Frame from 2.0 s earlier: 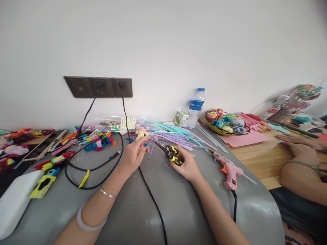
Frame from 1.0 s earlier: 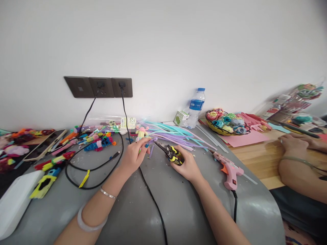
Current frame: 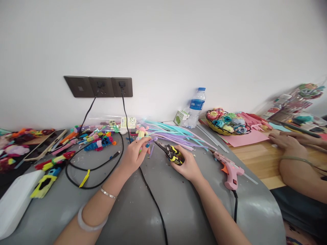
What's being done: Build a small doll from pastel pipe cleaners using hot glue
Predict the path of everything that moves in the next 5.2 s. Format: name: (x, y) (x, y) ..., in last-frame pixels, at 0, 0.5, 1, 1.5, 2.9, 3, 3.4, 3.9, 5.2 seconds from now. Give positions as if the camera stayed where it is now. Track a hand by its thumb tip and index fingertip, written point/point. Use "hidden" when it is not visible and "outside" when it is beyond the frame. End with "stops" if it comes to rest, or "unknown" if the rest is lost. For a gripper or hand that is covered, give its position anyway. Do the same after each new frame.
left hand: (147, 145)/(152, 140) (147, 145)/(152, 140) (146, 144)/(151, 141) (148, 145)/(152, 141) (149, 145)/(153, 142) (149, 145)/(153, 143) (150, 146)/(154, 143) (150, 146)/(154, 143) (149, 146)/(152, 148)

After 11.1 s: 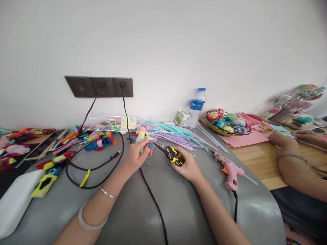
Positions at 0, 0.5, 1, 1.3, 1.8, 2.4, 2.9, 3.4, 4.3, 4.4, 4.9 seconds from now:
black and yellow pliers: (172, 154) (180, 146) (185, 158) (170, 176) (161, 169) (186, 154) (190, 157) (180, 155) (186, 155) stops
short purple pipe cleaner piece: (154, 141) (132, 129) (144, 134) (144, 135) (149, 137) (144, 135) (146, 136) (153, 140) (157, 146) stops
left hand: (150, 145)/(150, 151) (133, 132)/(134, 140) (143, 138)/(143, 146) (143, 139)/(144, 147) (146, 142)/(147, 149) (142, 139)/(143, 147) (146, 140)/(148, 146) (149, 143)/(153, 143) (151, 148)/(155, 147) (152, 149)/(156, 148) (153, 150)/(155, 150)
right hand: (173, 162)/(170, 152) (177, 154)/(179, 144) (181, 162)/(179, 166) (174, 183)/(164, 192) (160, 171)/(155, 182) (185, 155)/(176, 165) (186, 164)/(188, 155) (180, 162)/(184, 151) (160, 150)/(159, 143) stops

